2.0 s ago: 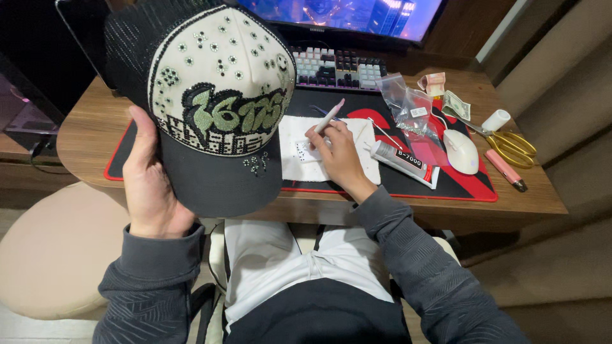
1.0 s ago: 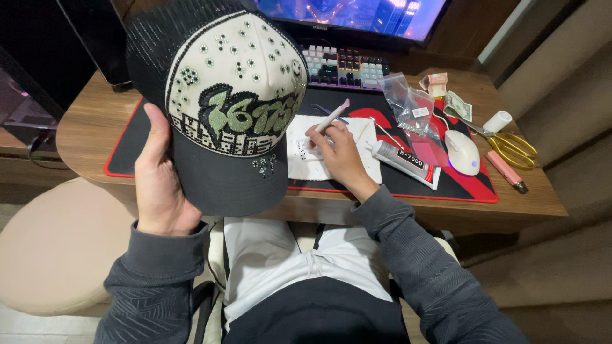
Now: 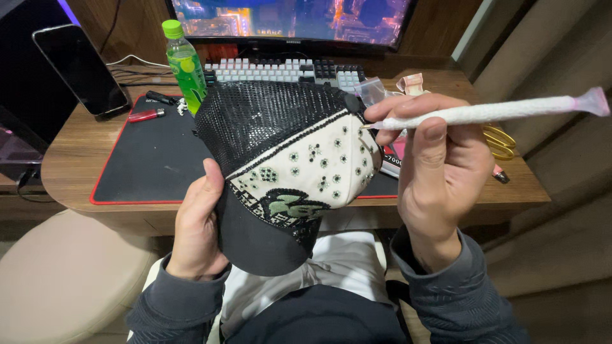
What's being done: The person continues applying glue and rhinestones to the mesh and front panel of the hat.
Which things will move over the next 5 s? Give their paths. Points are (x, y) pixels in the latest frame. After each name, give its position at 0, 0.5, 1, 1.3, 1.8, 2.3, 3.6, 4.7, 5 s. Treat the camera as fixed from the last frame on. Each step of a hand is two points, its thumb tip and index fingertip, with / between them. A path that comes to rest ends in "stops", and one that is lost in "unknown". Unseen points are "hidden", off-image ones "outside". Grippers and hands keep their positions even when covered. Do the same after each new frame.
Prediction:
black and white rhinestone trucker cap: (285, 170) (288, 173) (288, 173) (288, 174) (287, 172) (146, 112) (170, 122) (185, 122) (225, 136)
white rhinestone picker pen with pink ends: (486, 113) (486, 123) (482, 125) (481, 126) (493, 119) (322, 115) (311, 127) (322, 120) (368, 86)
left hand: (210, 162)/(259, 160) (217, 164)/(266, 161) (218, 165)/(267, 158) (219, 165)/(267, 159) (216, 162)/(260, 159) (70, 136)/(112, 99) (98, 136)/(140, 103) (115, 136)/(161, 108) (160, 142)/(204, 123)
right hand: (433, 122)/(401, 117) (423, 132)/(392, 125) (420, 133)/(391, 125) (420, 133)/(390, 126) (436, 130)/(405, 122) (305, 129)/(300, 132) (297, 140)/(293, 143) (308, 128)/(301, 132) (362, 84)/(344, 92)

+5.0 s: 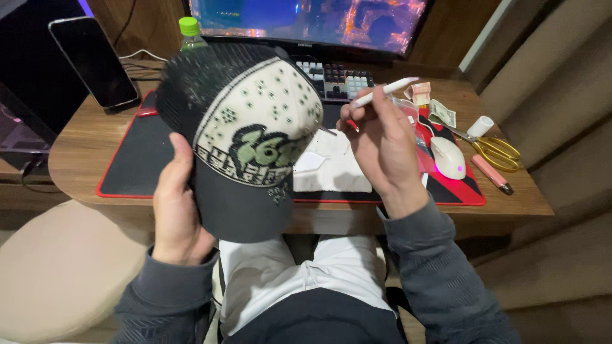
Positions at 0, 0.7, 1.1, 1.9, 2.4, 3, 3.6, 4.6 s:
black and white rhinestone trucker cap: (241, 134) (296, 168) (298, 168) (297, 169) (301, 170) (306, 176) stops
white rhinestone picker pen with pink ends: (384, 91) (480, 127) (475, 124) (472, 123) (460, 102) (496, 124) (498, 145) (508, 142)
left hand: (178, 136)/(220, 120) (231, 159)/(274, 155) (232, 159)/(276, 155) (232, 159)/(278, 157) stops
right hand: (379, 89)/(360, 96) (435, 129)/(408, 118) (429, 124)/(403, 119) (429, 124)/(404, 121) (456, 105)/(419, 106) (460, 130)/(423, 127) (438, 141)/(417, 134) (448, 143)/(425, 137)

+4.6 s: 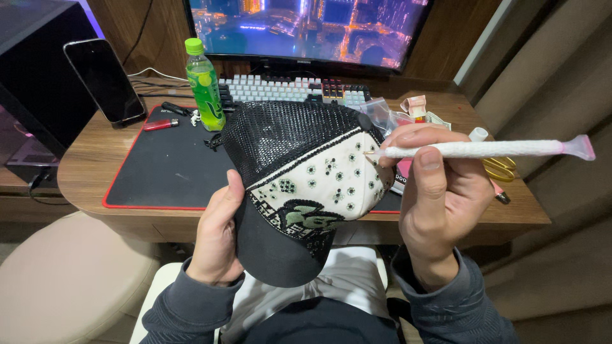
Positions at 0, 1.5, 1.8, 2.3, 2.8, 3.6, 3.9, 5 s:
black and white rhinestone trucker cap: (302, 185) (301, 186) (301, 186) (301, 187) (273, 167) (187, 129) (174, 124) (262, 165)
white rhinestone picker pen with pink ends: (482, 150) (483, 157) (481, 157) (486, 157) (495, 129) (335, 145) (335, 145) hidden
left hand: (233, 172)/(277, 169) (234, 174)/(281, 173) (233, 174)/(281, 173) (234, 174)/(280, 173) (201, 164)/(238, 158) (117, 142)/(153, 112) (105, 140)/(143, 107) (184, 146)/(228, 153)
right hand: (427, 152)/(407, 147) (427, 153)/(406, 147) (427, 155)/(406, 148) (430, 155)/(408, 148) (437, 112)/(428, 103) (385, 140)/(382, 103) (394, 141)/(396, 94) (380, 111)/(387, 73)

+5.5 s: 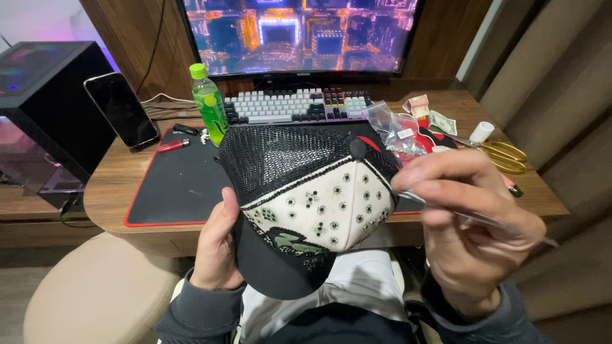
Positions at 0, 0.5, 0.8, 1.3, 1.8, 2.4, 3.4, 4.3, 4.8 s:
black and white rhinestone trucker cap: (301, 203) (301, 209) (299, 208) (299, 209) (299, 210) (300, 210) (295, 211) (293, 214) (290, 214)
silver metal tweezers: (473, 216) (450, 213) (444, 211) (441, 210) (443, 215) (442, 213) (447, 219) (441, 230) (439, 240)
left hand: (229, 191)/(271, 182) (231, 196)/(272, 189) (230, 196)/(270, 192) (231, 196)/(272, 192) (231, 197)/(271, 193) (232, 197)/(274, 193) (230, 205)/(267, 199) (229, 212)/(259, 202) (224, 219)/(252, 212)
right hand: (434, 215)/(423, 192) (405, 210)/(406, 199) (403, 206)/(399, 197) (399, 205)/(398, 196) (400, 211)/(397, 200) (402, 207)/(396, 198) (401, 215)/(401, 202) (401, 221)/(399, 209) (400, 232)/(398, 216)

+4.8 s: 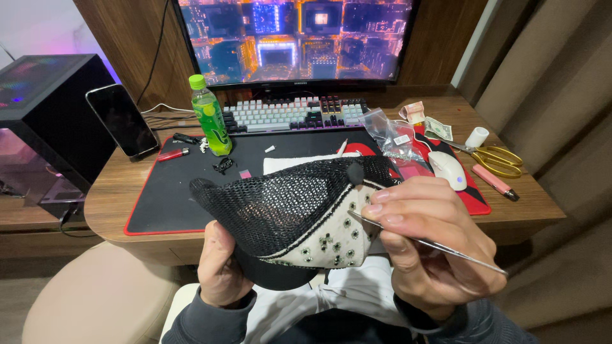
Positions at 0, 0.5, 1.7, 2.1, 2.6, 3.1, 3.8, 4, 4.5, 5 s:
black and white rhinestone trucker cap: (287, 220) (288, 219) (297, 224) (299, 224) (298, 223) (298, 224) (297, 224) (297, 224) (297, 224) (295, 216)
silver metal tweezers: (427, 243) (427, 237) (439, 231) (432, 232) (430, 229) (431, 230) (428, 228) (428, 227) (427, 227) (425, 214)
left hand: (221, 226)/(249, 219) (224, 225)/(249, 210) (227, 210)/(266, 212) (228, 209)/(268, 217) (228, 210)/(268, 213) (229, 209)/(268, 213) (229, 210)/(266, 216) (229, 211)/(266, 215) (229, 210)/(268, 214) (231, 201)/(269, 207)
right hand: (390, 235)/(389, 220) (390, 226)/(386, 216) (402, 223)/(391, 219) (391, 221)/(386, 219) (387, 219)/(384, 216) (390, 220)/(384, 219) (389, 220)/(384, 216) (388, 220)/(383, 216) (388, 220)/(383, 217) (388, 212)/(382, 206)

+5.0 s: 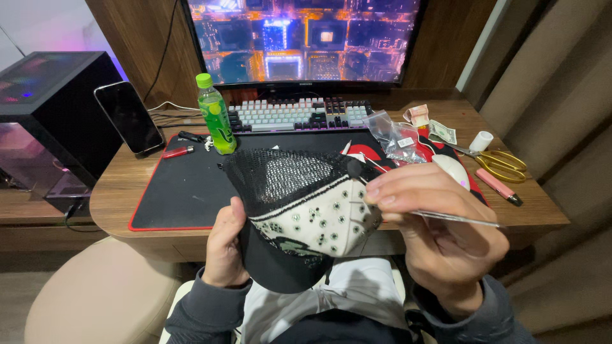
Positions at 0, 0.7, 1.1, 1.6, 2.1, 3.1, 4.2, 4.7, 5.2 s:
black and white rhinestone trucker cap: (298, 215) (293, 213) (294, 213) (293, 213) (293, 213) (293, 213) (293, 214) (292, 213) (289, 197)
silver metal tweezers: (430, 214) (409, 206) (408, 204) (407, 203) (409, 203) (407, 202) (405, 201) (406, 200) (415, 192)
left hand: (236, 198)/(273, 205) (235, 197)/(270, 200) (235, 199)/(269, 197) (234, 198)/(270, 201) (234, 198)/(271, 199) (235, 199)/(271, 201) (235, 199)/(271, 202) (235, 199)/(270, 204) (232, 187)/(266, 181)
right hand: (394, 211)/(387, 205) (377, 200)/(371, 198) (379, 199)/(372, 197) (376, 196)/(372, 195) (379, 198)/(375, 197) (377, 196)/(374, 195) (374, 197)/(369, 195) (376, 198)/(372, 194) (380, 195)/(380, 184)

